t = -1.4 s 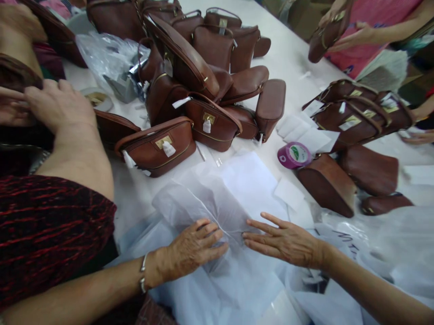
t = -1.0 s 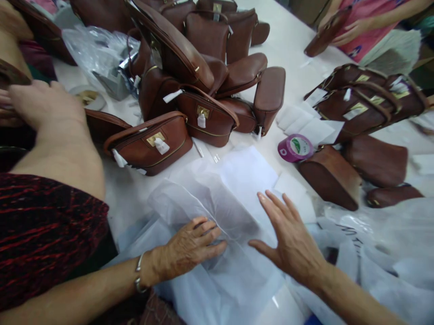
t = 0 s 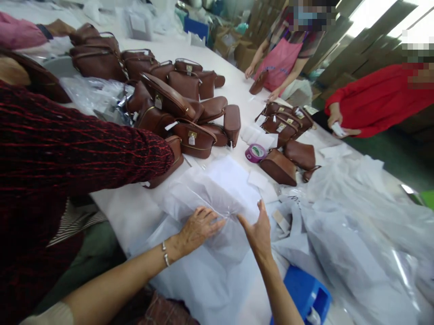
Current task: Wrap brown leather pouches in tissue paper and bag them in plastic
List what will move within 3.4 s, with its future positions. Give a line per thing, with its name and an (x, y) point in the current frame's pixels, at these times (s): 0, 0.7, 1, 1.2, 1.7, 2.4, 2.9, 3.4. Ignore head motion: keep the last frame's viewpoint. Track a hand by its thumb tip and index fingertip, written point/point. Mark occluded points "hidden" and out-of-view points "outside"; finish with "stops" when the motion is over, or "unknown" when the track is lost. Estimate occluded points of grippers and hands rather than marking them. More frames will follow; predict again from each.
tissue-wrapped pouch in clear plastic bag: (212, 203) (208, 210) (212, 213) (211, 213) (212, 211) (213, 214) (206, 210) (201, 213)
strip of clear tape: hidden hidden hidden outside outside (233, 258) (190, 196) (194, 195)
left hand: (215, 231)/(223, 222) (205, 213)/(209, 210) (203, 208)/(203, 203) (195, 202)/(204, 201) (196, 198)/(198, 191) (195, 194)/(196, 192) stops
right hand: (236, 214)/(258, 200) outside outside outside outside unknown

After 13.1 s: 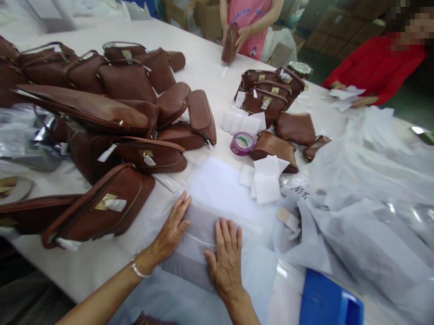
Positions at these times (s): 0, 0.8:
left hand: (187, 220)/(189, 198) (188, 258)/(201, 249)
right hand: (208, 250)/(219, 226) (220, 286)/(212, 273)

